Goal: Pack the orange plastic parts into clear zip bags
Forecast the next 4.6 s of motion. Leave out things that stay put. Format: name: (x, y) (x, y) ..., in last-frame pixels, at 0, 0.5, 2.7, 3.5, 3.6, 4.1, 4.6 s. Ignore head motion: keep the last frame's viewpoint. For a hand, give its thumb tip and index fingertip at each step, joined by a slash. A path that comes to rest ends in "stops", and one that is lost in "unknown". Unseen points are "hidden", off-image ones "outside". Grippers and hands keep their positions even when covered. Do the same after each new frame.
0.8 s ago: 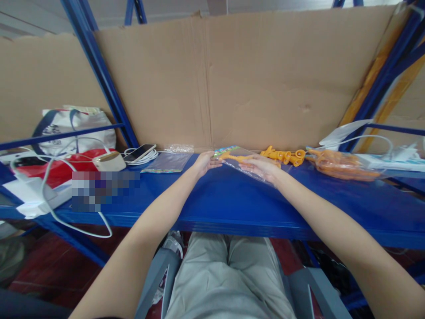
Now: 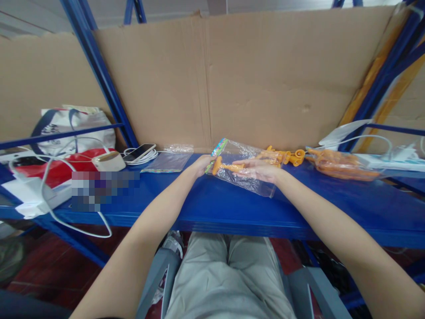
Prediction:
orange plastic part: (229, 167) (227, 169) hidden (227, 175) stops
orange plastic part: hidden hidden (250, 165) (237, 166) (236, 166) (233, 165) (232, 165)
right hand: (239, 172)/(231, 164) (237, 176)/(230, 168) (255, 167)/(254, 166) (240, 167)/(241, 165) (241, 168)/(241, 165) (242, 171)/(238, 165) (243, 169)/(242, 167)

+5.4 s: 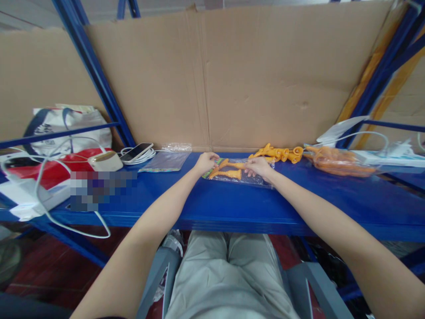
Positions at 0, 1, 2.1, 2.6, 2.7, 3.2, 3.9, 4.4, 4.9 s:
clear zip bag with colorful header: (238, 172) (237, 172) (224, 164) (221, 164) stops
orange plastic part: (228, 174) (224, 175) (210, 169) stops
orange plastic part: (232, 165) (231, 164) (217, 160) (213, 159) stops
orange plastic part: hidden hidden (261, 158) (262, 159) (262, 160) (259, 154) (259, 159) (253, 156) (250, 160)
left hand: (214, 161)/(220, 159) (215, 160)/(222, 160) (203, 160)/(206, 157) (203, 158)/(201, 156) (202, 159)/(201, 156) (206, 158)/(202, 157) (203, 159)/(202, 157) stops
right hand: (244, 166)/(245, 168) (238, 175)/(238, 177) (269, 151)/(267, 154) (265, 164)/(266, 158) (263, 164)/(264, 160) (261, 150)/(263, 144) (254, 152)/(255, 143) (249, 154)/(252, 141) (249, 164)/(247, 160)

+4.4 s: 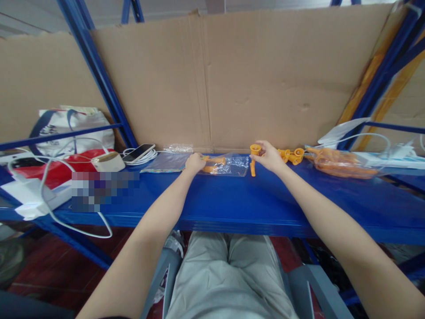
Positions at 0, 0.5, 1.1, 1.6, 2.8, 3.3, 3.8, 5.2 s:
orange plastic part: (209, 169) (208, 169) (208, 169) (210, 169) (211, 174) (213, 174) (215, 175) hidden
orange plastic part: (214, 160) (214, 160) (214, 161) (217, 161) (221, 167) (222, 166) (224, 166) hidden
orange plastic part: (254, 158) (251, 161) (247, 170) (246, 170) (242, 167) (242, 169) (242, 168) (232, 166)
left hand: (204, 160)/(203, 158) (203, 161)/(203, 157) (202, 161)/(203, 157) (210, 158)/(213, 156) (217, 158)/(220, 163) (214, 158)/(214, 159) (218, 159)/(217, 161) unknown
right hand: (250, 156)/(253, 143) (250, 165)/(248, 161) (252, 166)/(248, 164) (254, 173)/(254, 174) (251, 170)/(251, 170) (248, 173)/(250, 173) (247, 174)/(250, 171) (243, 167)/(244, 165)

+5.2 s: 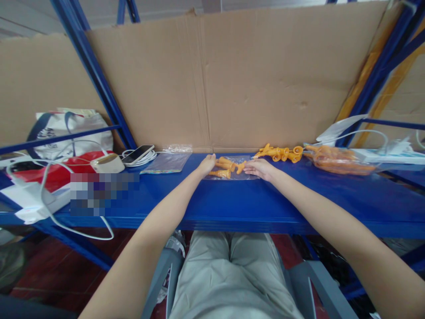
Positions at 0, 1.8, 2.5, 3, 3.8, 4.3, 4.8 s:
right hand: (243, 166)/(244, 164) (238, 170)/(234, 171) (236, 172)/(234, 172) (238, 171)/(231, 171) (240, 170)/(234, 167) (270, 153)/(265, 148) (267, 161)/(263, 158)

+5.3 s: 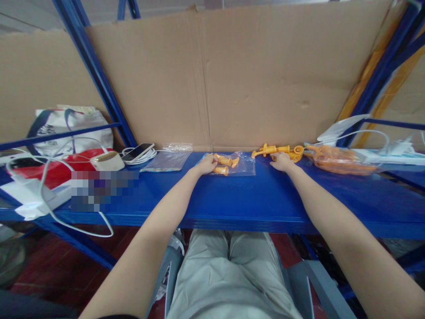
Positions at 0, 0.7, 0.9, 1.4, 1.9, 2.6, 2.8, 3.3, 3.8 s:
orange plastic part: (276, 155) (273, 162) (272, 165) (269, 165) (263, 154) (251, 163) (244, 163) (242, 164) (235, 168)
left hand: (216, 163)/(217, 164) (215, 162)/(217, 164) (215, 162)/(217, 164) (216, 162)/(217, 164) (216, 161)/(218, 163) (215, 159)/(216, 154) stops

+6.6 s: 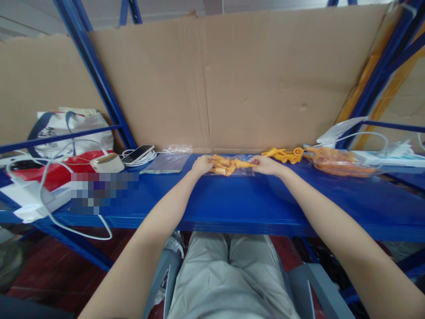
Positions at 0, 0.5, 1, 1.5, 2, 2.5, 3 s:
orange plastic part: (219, 171) (220, 171) (222, 174) (224, 175) (224, 175) stops
orange plastic part: (230, 168) (229, 169) (232, 174) (232, 175) (232, 175) (233, 176) (235, 179)
orange plastic part: (246, 164) (241, 164) (235, 166) (234, 166) (235, 166) (233, 166) (234, 170)
left hand: (211, 161)/(214, 159) (212, 162)/(215, 160) (217, 162)/(221, 161) (224, 163)/(228, 161) (230, 163)/(232, 164) (229, 159)/(232, 162) (231, 164)/(233, 166)
right hand: (255, 168)/(249, 166) (247, 166)/(241, 164) (243, 168)/(238, 166) (241, 171)/(238, 169) (239, 173)/(239, 173) (236, 171)/(237, 173) (232, 171)/(231, 172)

